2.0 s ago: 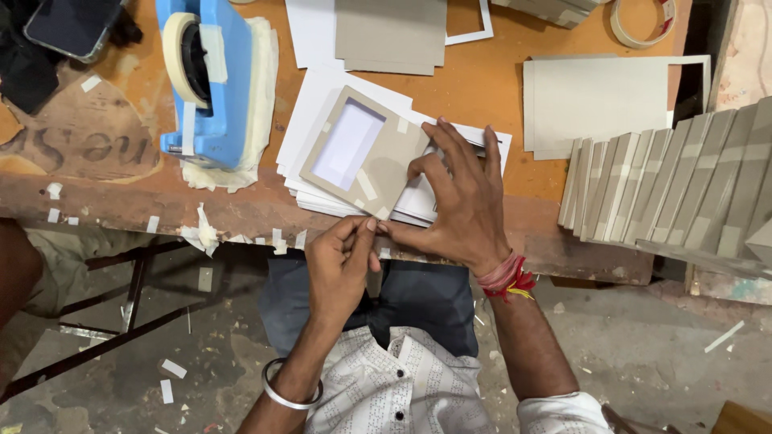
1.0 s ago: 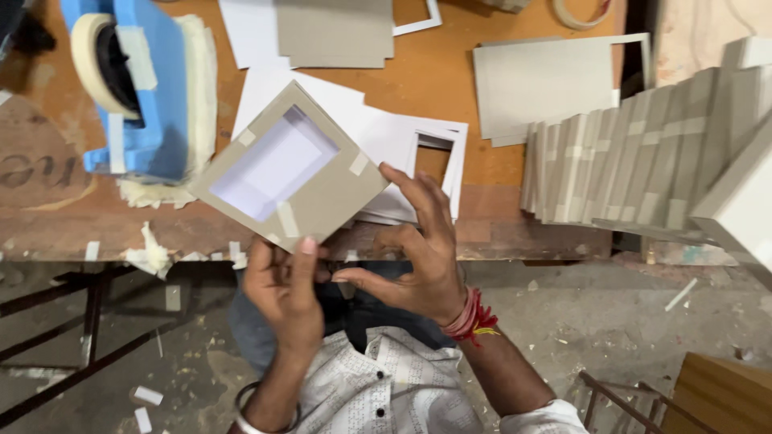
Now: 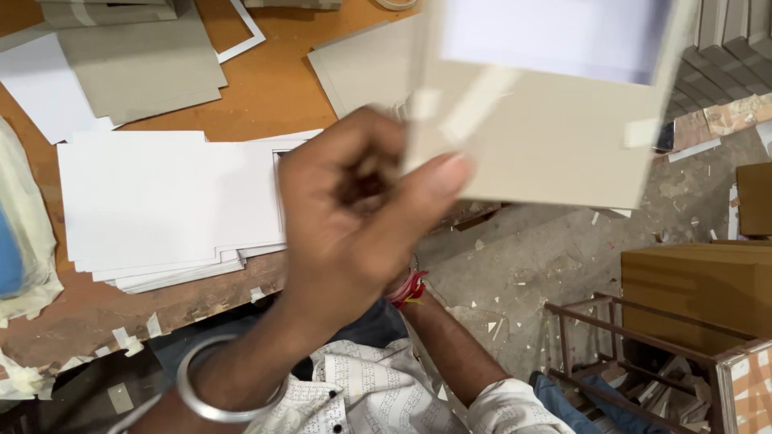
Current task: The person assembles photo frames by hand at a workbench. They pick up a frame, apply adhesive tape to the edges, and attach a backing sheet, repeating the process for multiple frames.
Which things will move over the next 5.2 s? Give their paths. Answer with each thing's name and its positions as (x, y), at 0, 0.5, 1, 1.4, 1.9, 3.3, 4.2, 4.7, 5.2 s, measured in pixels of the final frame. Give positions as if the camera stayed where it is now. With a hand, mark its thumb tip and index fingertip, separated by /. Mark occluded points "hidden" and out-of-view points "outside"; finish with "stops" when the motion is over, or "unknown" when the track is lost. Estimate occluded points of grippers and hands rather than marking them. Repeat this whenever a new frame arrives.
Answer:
taped grey box frame with window: (545, 90) (603, 95) (622, 74) (622, 79) (657, 83) outside hidden hidden hidden
tall stack of grey box frames: (480, 107) (480, 107) (480, 107) (480, 107) (480, 107) (441, 40) (423, 5) (408, 4) (404, 7)
left hand: (443, 175)/(415, 201) (550, 130)/(487, 70) (604, 136)/(524, 45) (574, 153)/(498, 53) (276, 217)/(257, 212) (265, 222)/(260, 228) stops
right hand: (343, 236)/(346, 226) (351, 231)/(352, 225) (348, 230)/(345, 226) (351, 224)/(346, 223) (479, 237)/(485, 201) (461, 101)/(456, 77) (447, 17)/(450, 2) outside outside

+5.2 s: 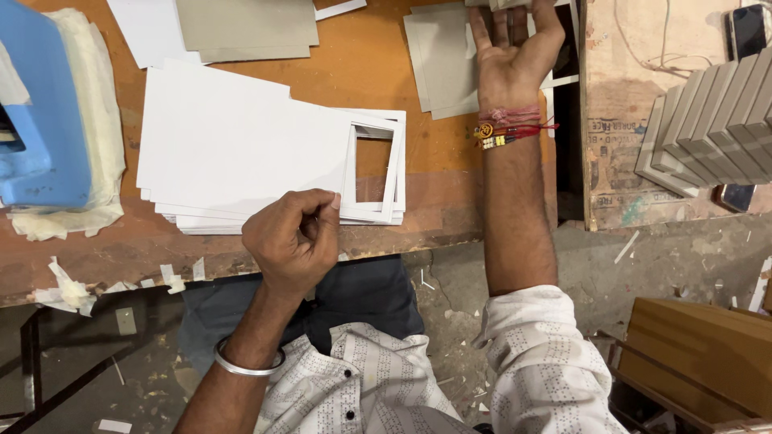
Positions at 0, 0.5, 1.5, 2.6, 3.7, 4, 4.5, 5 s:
tall stack of grey box frames: (513, 4) (512, 4) hidden outside stops
white and grey die-cut sheet with window: (270, 151) (270, 151) (270, 151) (270, 151) (270, 151) (270, 151) (270, 151) (298, 155)
pile of white die-cut sheets: (271, 160) (271, 160) (271, 160) (271, 160) (271, 160) (271, 160) (271, 160) (303, 160)
left hand: (329, 194)/(329, 200) (331, 196)/(330, 201) (331, 196)/(328, 201) (174, 348)/(174, 356) (277, 417)/(284, 433) (282, 398)/(288, 412) (255, 261)/(230, 251) (293, 230)/(248, 189)
right hand: outside (537, 12)/outside outside (430, 278)/(451, 252) (442, 299)/(442, 292) (444, 293)/(446, 285) (399, 288)/(425, 242) (422, 204)/(413, 203)

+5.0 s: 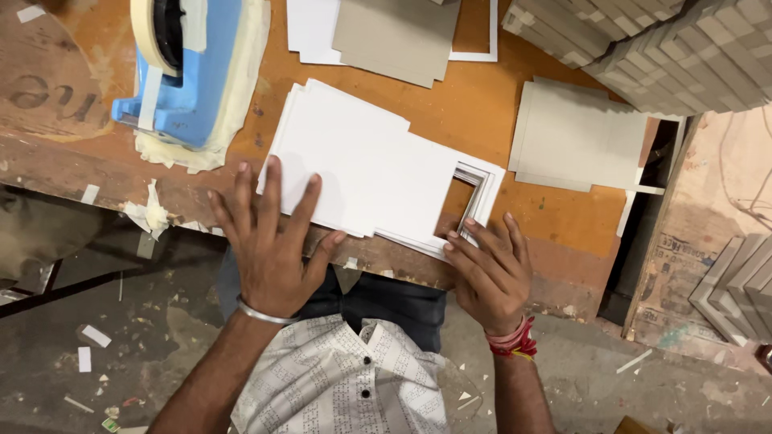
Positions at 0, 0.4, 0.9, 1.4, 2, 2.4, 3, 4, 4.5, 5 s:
white and grey die-cut sheet with window: (376, 175) (437, 210) (565, 242) (471, 182) (419, 136) (407, 133) (402, 130) (411, 121) (402, 119) (398, 116)
pile of white die-cut sheets: (379, 181) (364, 169) stops
masking tape roll in blue dispenser: (157, 27) (157, 27) (157, 27) (157, 27) (157, 27) (157, 27) (157, 27) (157, 27) (157, 27) (167, 50)
left hand: (339, 232)/(317, 183) (293, 249)/(299, 245) (419, 334)/(419, 301) (412, 313)/(404, 308) (348, 225)/(358, 229) (358, 226)/(360, 229) outside (215, 179)/(182, 155) (130, 134)/(138, 149) (159, 58)/(151, 62)
right hand: (458, 253)/(451, 250) (512, 282)/(574, 289) (405, 324)/(459, 180) (450, 279)/(404, 189) (372, 252)/(408, 176) (364, 239)/(383, 187) (371, 233)/(385, 184) (375, 226)/(392, 178) stops

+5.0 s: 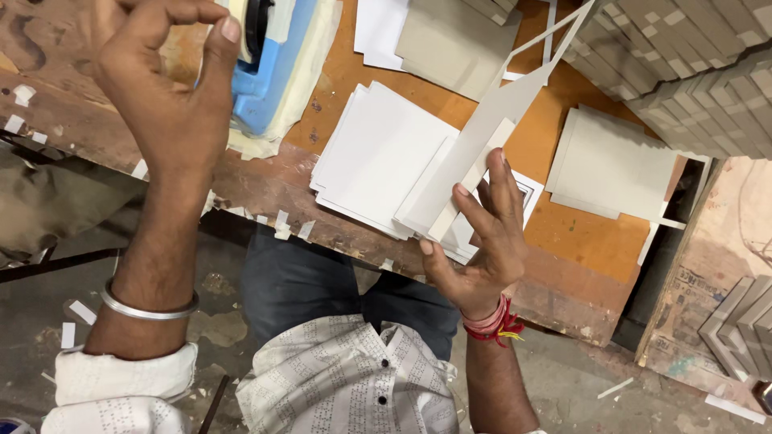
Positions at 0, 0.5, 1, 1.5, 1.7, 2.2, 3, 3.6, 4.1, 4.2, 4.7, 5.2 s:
masking tape roll in blue dispenser: (251, 24) (246, 25) (248, 33) (247, 37) (242, 39) (245, 42) (245, 42) (245, 42) (244, 50) (244, 52) (250, 56) (245, 58)
short strip of masking tape: hidden hidden hidden (214, 71) (211, 113) (209, 126) hidden hidden hidden hidden hidden (96, 110)
short strip of masking tape: hidden hidden hidden hidden hidden hidden hidden hidden hidden (236, 71) (231, 74) (220, 137)
left hand: (239, 30)/(224, 32) (177, 22)/(223, 71) (234, 48)/(246, 70) (203, 96)/(215, 108) (212, 125)/(225, 145) (195, 150)/(190, 148) (209, 85)/outside (189, 110)/(79, 37) (183, 67)/(130, 12) (191, 60)/(137, 11) (225, 94)/(120, 25) (214, 152)/(134, 119)
right hand: (426, 232)/(456, 186) (428, 233)/(458, 187) (425, 235)/(456, 190) (423, 238)/(455, 193) (423, 240)/(454, 195) (423, 239)/(454, 193) (418, 237)/(450, 192) (414, 235)/(445, 190) stops

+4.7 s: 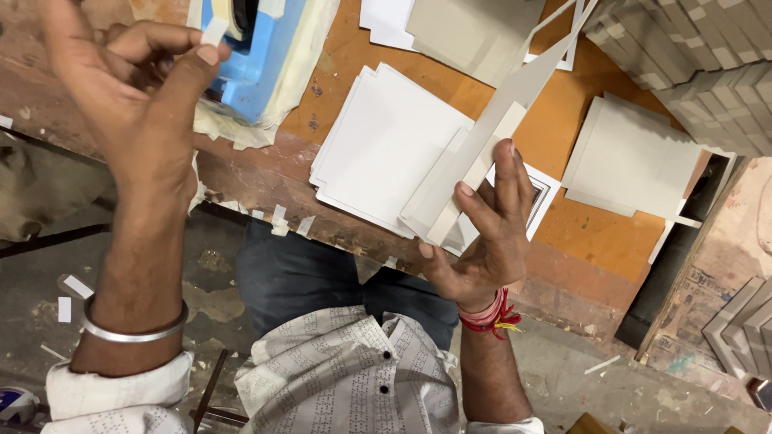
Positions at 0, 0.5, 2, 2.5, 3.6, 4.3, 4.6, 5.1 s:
white and grey die-cut sheet with window: (497, 118) (496, 121) (535, 126) (528, 125) (509, 127) (498, 125) (511, 129) (506, 125)
masking tape roll in blue dispenser: (235, 12) (228, 16) (359, 24) stops
short strip of masking tape: hidden (51, 77) (431, 176) hidden hidden hidden hidden hidden
short strip of masking tape: (214, 33) (203, 110) (483, 248) (463, 252) (451, 236) (453, 266) (451, 241) (439, 227)
left hand: (206, 58)/outside (197, 128)/(99, 88) (460, 239)/(359, 144) (451, 249)/(381, 178) (444, 237)/(401, 175) (442, 257)/(399, 216) (439, 244)/(395, 200) (429, 222)/(385, 169)
right hand: (421, 232)/(458, 184) (421, 234)/(456, 187) (436, 242)/(480, 189) (437, 248)/(475, 188) (425, 234)/(468, 181) (427, 238)/(464, 184) (431, 242)/(468, 185) (430, 224)/(471, 181)

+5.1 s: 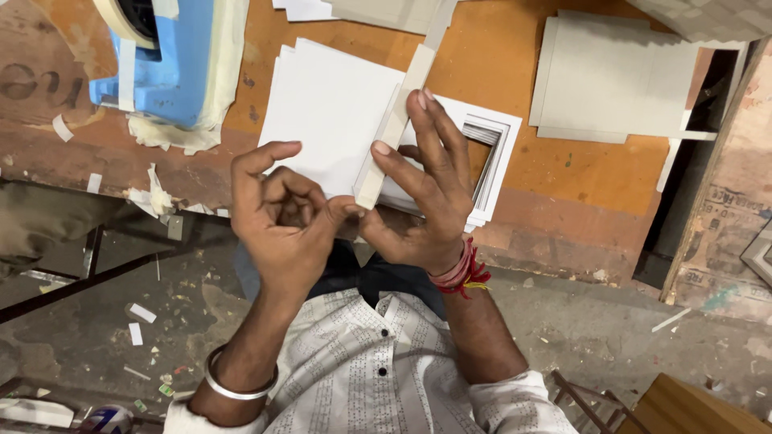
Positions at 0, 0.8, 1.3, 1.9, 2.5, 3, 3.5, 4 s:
white and grey die-cut sheet with window: (415, 78) (419, 73) (412, 79) (464, 110) (400, 98) (435, 128) (434, 132) (442, 123)
left hand: (355, 194)/(295, 152) (364, 205)/(302, 156) (362, 207)/(323, 173) (295, 217)/(268, 194) (382, 260)/(339, 215) (395, 255)/(389, 239) (386, 257)/(377, 243) (75, 80)/(91, 76)
right hand: (358, 197)/(376, 143) (340, 206)/(378, 145) (343, 203)/(378, 145) (406, 229)/(449, 197) (393, 223)/(393, 219) (383, 240)/(399, 236) (394, 241)/(413, 229) (396, 239)/(418, 221)

